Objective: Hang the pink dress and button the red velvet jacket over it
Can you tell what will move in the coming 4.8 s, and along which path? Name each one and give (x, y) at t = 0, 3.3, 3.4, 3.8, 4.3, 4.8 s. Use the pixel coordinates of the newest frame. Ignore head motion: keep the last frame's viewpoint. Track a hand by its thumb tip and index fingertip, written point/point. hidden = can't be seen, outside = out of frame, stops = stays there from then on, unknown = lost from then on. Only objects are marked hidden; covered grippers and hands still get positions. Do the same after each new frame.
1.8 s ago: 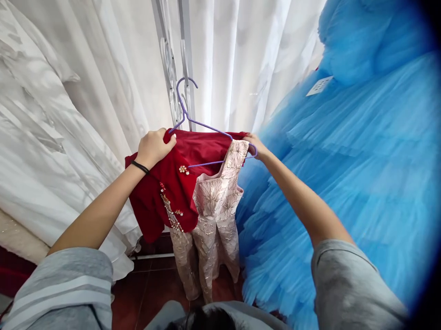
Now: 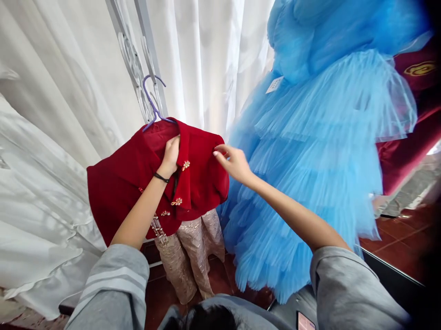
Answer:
red velvet jacket: (160, 182) (173, 178) (173, 176) (176, 176) (177, 176) (168, 169)
left hand: (179, 131)/(185, 141) (163, 193)/(167, 187) unknown
right hand: (215, 153)/(214, 152) (158, 199)/(160, 183) (160, 200)/(160, 185) (184, 216)/(182, 224) (185, 216)/(183, 222) (197, 187)/(198, 186)

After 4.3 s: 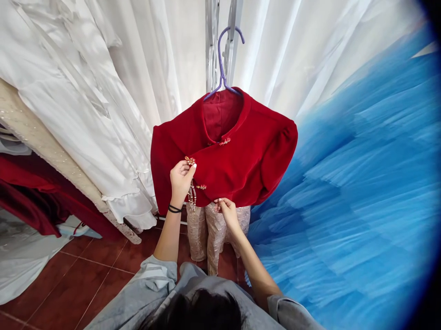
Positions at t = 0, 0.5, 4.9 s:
red velvet jacket: (222, 156) (217, 146) hidden
left hand: (196, 165)/(191, 164) (237, 176)/(235, 160) (198, 216)/(196, 221)
right hand: (219, 197)/(215, 202) (241, 174)/(241, 173) unknown

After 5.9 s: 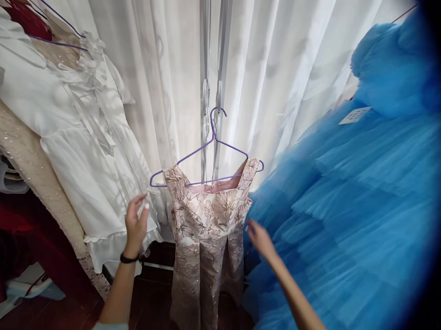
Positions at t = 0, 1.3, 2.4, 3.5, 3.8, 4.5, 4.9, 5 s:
pink brocade dress: (209, 237) (211, 233) hidden hidden (207, 291) (193, 266) (190, 274) (188, 269)
left hand: (151, 206)/(149, 197) (157, 171)/(161, 172) unknown

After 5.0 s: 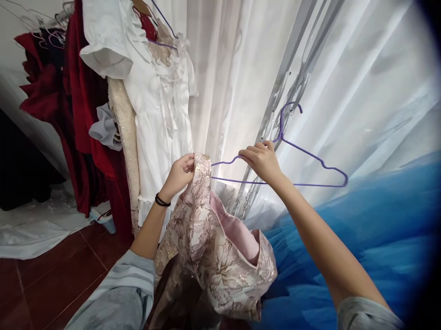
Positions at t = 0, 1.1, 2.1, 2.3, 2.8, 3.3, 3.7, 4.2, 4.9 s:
pink brocade dress: (210, 257) (214, 233) (228, 236) (233, 238) (239, 252) (244, 269) (254, 265) (281, 258) (272, 249)
left hand: (207, 171)/(203, 157) (214, 162)/(211, 167) (229, 159)/(221, 163) (228, 160)/(221, 164) (245, 166)/(248, 159) (242, 173)/(247, 169) (240, 179)/(242, 182) (237, 181)/(240, 181) (226, 186)/(229, 182)
right hand: (240, 154)/(240, 156) (238, 152)/(239, 156) (264, 233)/(261, 239) (296, 235)/(289, 236) (328, 250)/(324, 246) (325, 260)/(321, 252) (371, 233)/(371, 231) (370, 180)/(373, 186) (334, 181)/(346, 172)

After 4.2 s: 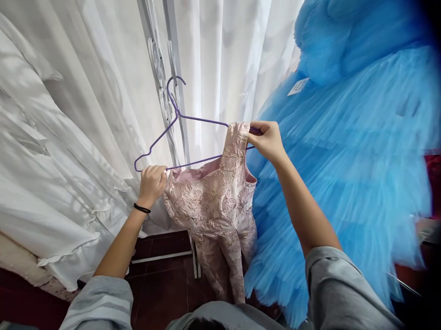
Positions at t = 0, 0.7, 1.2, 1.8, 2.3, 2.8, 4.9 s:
pink brocade dress: (217, 215) (208, 212) (203, 215) (195, 211) (179, 216) (187, 215) (207, 226)
purple wire hanger: (185, 133) (180, 131) (180, 132) (181, 130) (180, 132) (176, 131) (176, 129)
left hand: (164, 172)/(169, 170) (156, 183)/(158, 176) (166, 182)/(163, 182) (133, 183)/(129, 179) (128, 153)/(126, 152) unknown
right hand: (237, 133)/(242, 135) (226, 140)/(230, 131) (222, 140)/(229, 142) (224, 139)/(227, 138) (226, 138)/(229, 140) (221, 141)/(227, 145) (215, 234)/(209, 233)

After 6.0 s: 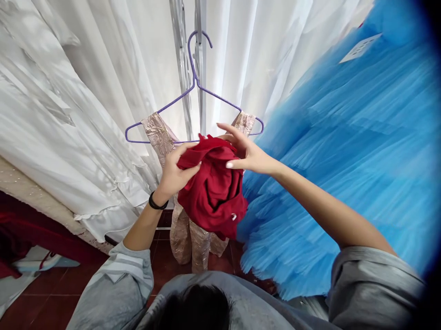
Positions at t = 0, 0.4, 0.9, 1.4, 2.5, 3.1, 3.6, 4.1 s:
red velvet jacket: (212, 186) (181, 192) (179, 173) (165, 206) (114, 217) (90, 170) (134, 131) (175, 163)
left hand: (203, 160)/(200, 147) (149, 159)/(148, 145) (107, 168)/(109, 150) (157, 150)/(158, 146) (52, 156)/(52, 158) (22, 148)/(35, 150) (91, 89)/(104, 86) (161, 120)/(158, 119)
right hand: (222, 166)/(213, 132) (201, 178)/(197, 176) (240, 114)/(226, 105) (172, 154)/(158, 142) (146, 207)/(134, 168) (75, 97)/(64, 99) (139, 59)/(138, 58) (151, 83)/(164, 88)

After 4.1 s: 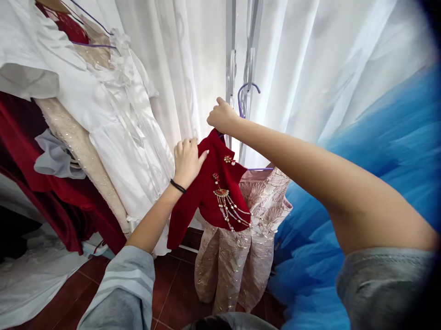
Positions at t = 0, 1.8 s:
left hand: (206, 150)/(203, 149) (219, 144)/(211, 151)

